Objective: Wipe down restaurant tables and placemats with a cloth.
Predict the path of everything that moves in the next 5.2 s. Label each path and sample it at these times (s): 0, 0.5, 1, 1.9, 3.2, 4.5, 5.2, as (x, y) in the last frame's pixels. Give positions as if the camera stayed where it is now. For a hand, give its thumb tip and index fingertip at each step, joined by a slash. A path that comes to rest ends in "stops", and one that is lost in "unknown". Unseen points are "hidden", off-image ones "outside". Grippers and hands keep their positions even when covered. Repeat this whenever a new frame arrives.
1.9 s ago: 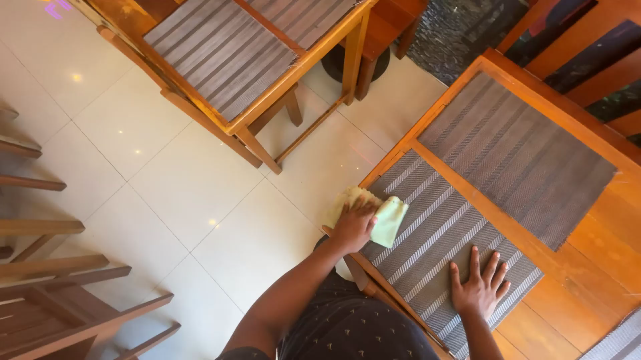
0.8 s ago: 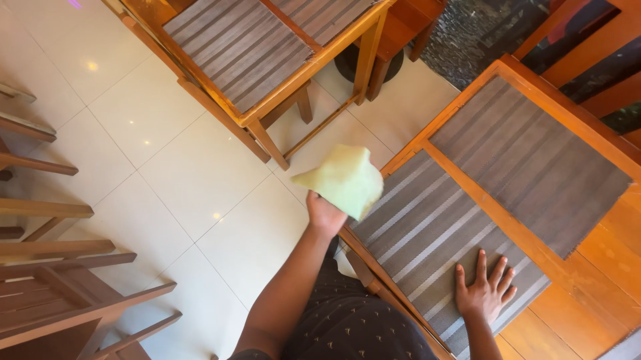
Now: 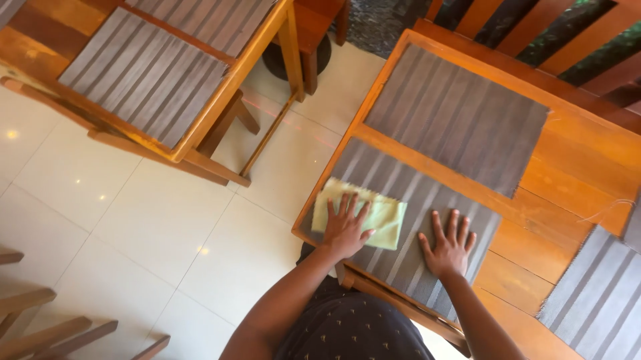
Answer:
light green cloth: (360, 213) (349, 211) (357, 181) (395, 191) (375, 197) (346, 172) (334, 155)
gray striped placemat: (401, 224) (398, 221) (394, 219) (391, 218) (396, 211) (395, 216) (401, 214)
left hand: (372, 228)/(363, 200) (358, 226)/(350, 199) (357, 191)/(356, 178) (369, 193)/(365, 192) (368, 215)/(369, 199) (356, 189)/(361, 171) (321, 169)/(331, 168)
right hand: (420, 234)/(436, 211) (421, 237)/(439, 212) (397, 239)/(422, 216) (394, 237)/(420, 217) (410, 233)/(430, 210) (399, 238)/(421, 215) (418, 262)/(447, 242)

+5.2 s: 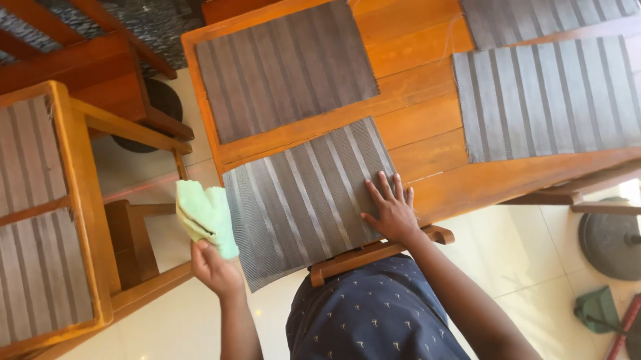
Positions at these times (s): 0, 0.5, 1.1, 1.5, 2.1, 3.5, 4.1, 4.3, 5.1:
light green cloth: (205, 217) (339, 174) (363, 179) (361, 178) (361, 155) (255, 189) (243, 221) (245, 224) (196, 249)
gray striped placemat: (311, 200) (306, 199) (312, 195) (311, 192) (314, 186) (318, 194) (331, 191) (330, 189) (318, 185)
left hand: (205, 239)/(216, 228) (312, 191)/(320, 177) (377, 193)/(374, 171) (375, 190)/(380, 167) (374, 158)/(377, 138) (266, 189)/(249, 172) (249, 234)/(220, 234) (243, 236)/(239, 242) (200, 253)/(208, 254)

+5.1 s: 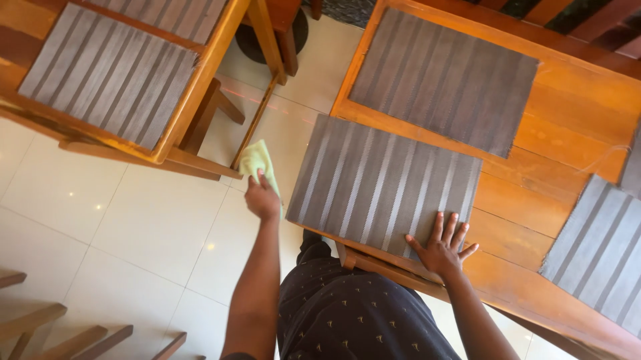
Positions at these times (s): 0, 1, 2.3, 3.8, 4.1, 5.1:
light green cloth: (257, 165) (363, 182) (355, 185) (374, 183) stops
gray striped placemat: (385, 188) (398, 186) stops
left hand: (260, 170)/(262, 176) (355, 213)/(349, 179) (309, 208)/(314, 197) (386, 213)/(388, 185) (373, 180)/(380, 173) (386, 212)/(383, 183)
right hand: (407, 238)/(443, 214) (414, 236)/(451, 214) (389, 204)/(391, 201) (444, 208)/(444, 190) stops

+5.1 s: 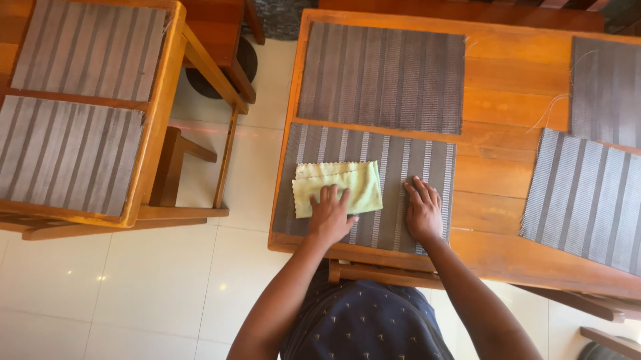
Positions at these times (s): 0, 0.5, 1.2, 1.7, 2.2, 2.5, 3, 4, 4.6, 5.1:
light green cloth: (338, 188) (338, 188) (332, 192) (331, 186) (353, 150) (353, 204) stops
left hand: (355, 217)/(347, 189) (348, 210)/(345, 202) (311, 226)/(314, 215) (302, 213)/(308, 203) (314, 165)/(316, 156) (335, 231)/(330, 220) (353, 227)/(350, 201) stops
right hand: (413, 199)/(407, 184) (412, 198)/(407, 181) (364, 217)/(355, 204) (366, 192)/(364, 183) (397, 159)/(396, 149) (386, 233)/(386, 223) (391, 220)/(394, 208) (395, 218)/(395, 209) stops

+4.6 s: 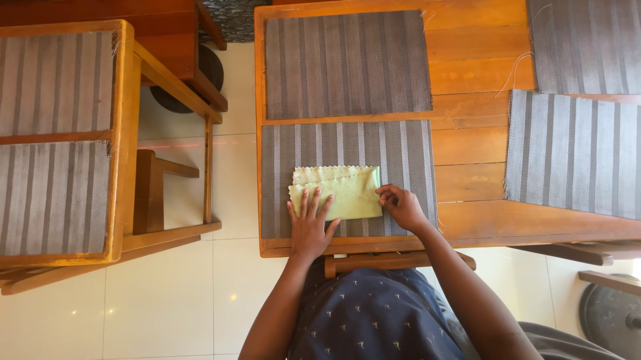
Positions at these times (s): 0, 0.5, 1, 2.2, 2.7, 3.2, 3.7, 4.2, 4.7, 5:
light green cloth: (337, 193) (337, 192) (337, 192) (337, 195) (340, 189) (341, 187) (340, 186) (338, 191) (284, 209) (306, 151)
left hand: (339, 219)/(331, 195) (339, 218)/(332, 194) (340, 218)/(332, 194) (346, 216)/(334, 193) (369, 204)/(357, 176) (379, 203)/(358, 173) (372, 197)/(359, 172) (362, 205)/(360, 183) (291, 219)/(288, 201) (308, 173)/(299, 153)
right hand: (381, 202)/(379, 194) (381, 201)/(380, 193) (381, 201)/(379, 193) (385, 200)/(383, 192) (400, 169)/(401, 141) (396, 175)/(401, 138) (396, 174)/(401, 139) (396, 173)/(402, 137) (397, 172)/(402, 136) (400, 168)/(401, 137)

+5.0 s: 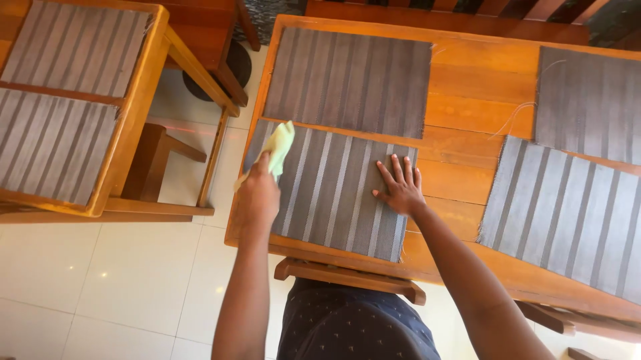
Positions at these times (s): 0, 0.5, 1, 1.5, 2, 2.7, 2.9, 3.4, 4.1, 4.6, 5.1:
light green cloth: (273, 152) (223, 99) (349, 175) (346, 174) (343, 171) (376, 206) (383, 222) (389, 232) (345, 194) (356, 194) (395, 168)
left hand: (270, 174)/(265, 153) (224, 111)/(210, 89) (344, 210)/(331, 187) (341, 216)/(326, 187) (342, 214)/(300, 189) (340, 220)/(302, 186) (341, 218)/(304, 185) (341, 217)/(304, 186) (328, 221)/(301, 192) (309, 218)/(292, 176) (296, 227)/(286, 185)
right hand: (372, 190)/(380, 160) (372, 194)/(379, 163) (379, 199)/(382, 170) (405, 180)/(409, 155) (329, 196)/(326, 172) (372, 234)/(360, 213) (383, 248)/(367, 232) (390, 249)/(382, 238) (328, 205)/(332, 196) (330, 199)/(356, 170) (381, 161)/(397, 148)

